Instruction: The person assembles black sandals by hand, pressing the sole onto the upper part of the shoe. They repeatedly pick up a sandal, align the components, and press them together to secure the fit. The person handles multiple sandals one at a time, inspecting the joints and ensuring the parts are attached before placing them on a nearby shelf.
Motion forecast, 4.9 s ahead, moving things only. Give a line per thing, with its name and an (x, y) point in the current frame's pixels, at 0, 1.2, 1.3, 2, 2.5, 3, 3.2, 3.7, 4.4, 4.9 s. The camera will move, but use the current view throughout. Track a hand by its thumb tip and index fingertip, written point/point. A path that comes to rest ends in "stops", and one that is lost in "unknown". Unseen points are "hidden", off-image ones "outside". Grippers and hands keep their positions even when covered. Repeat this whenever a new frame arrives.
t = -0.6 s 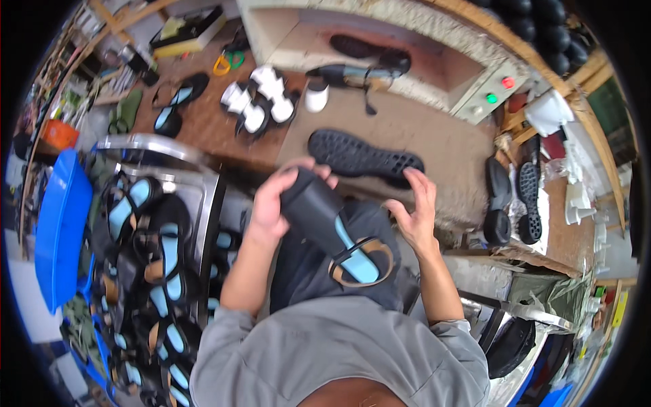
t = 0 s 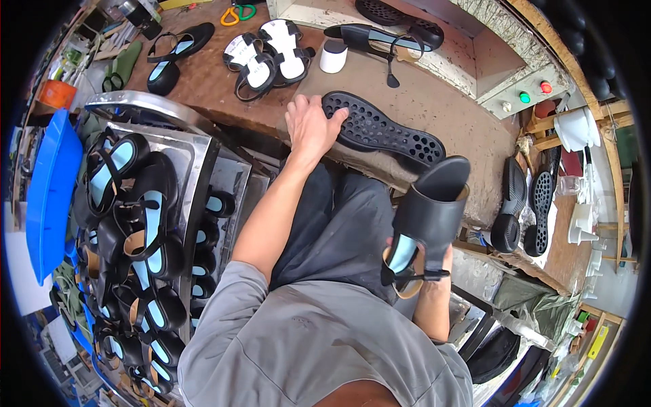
black sandal upper with light blue insole: (425, 224) (345, 228) (346, 230) (345, 235) (354, 239) (362, 244) (362, 242) (349, 248) stops
black rubber sandal sole: (384, 131) (328, 191) (328, 192) (327, 207) (338, 217) (348, 226) (345, 222) (325, 221) (324, 224) (321, 219)
left hand: (344, 111)/(320, 99) (314, 219)/(331, 156) (315, 220)/(332, 157) (327, 224)/(335, 169) (337, 227)/(345, 172) (346, 229)/(348, 175) (347, 220)/(347, 176) (342, 209)/(340, 183) (343, 210)/(342, 185) (345, 214)/(345, 187)
right hand: (446, 239)/(410, 211) (363, 255)/(353, 247) (362, 255)/(353, 247) (360, 257)/(352, 248) (364, 261)/(358, 249) (363, 265)/(363, 256) (362, 264)/(360, 253) (362, 269)/(353, 250) (359, 269)/(351, 252) (354, 268)/(353, 253)

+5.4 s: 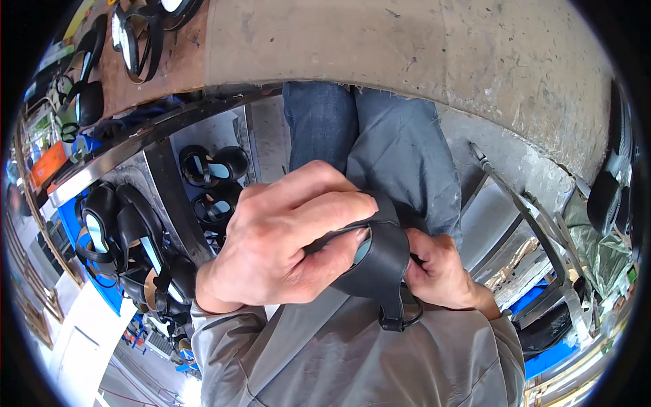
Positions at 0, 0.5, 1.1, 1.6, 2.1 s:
black sandal upper with light blue insole: (378, 265) (427, 240) (416, 252) (391, 332) (348, 337)
black rubber sandal sole: (372, 209) (395, 179) (383, 198) (369, 300) (333, 308)
left hand: (354, 237)/(367, 200) (386, 269)/(361, 187) (366, 253)/(344, 200) (357, 367)/(337, 365) (212, 370)/(200, 301)
right hand: (397, 256)/(400, 248) (428, 251)/(424, 230) (424, 257)/(417, 231) (393, 289)/(398, 274) (541, 306)/(527, 253)

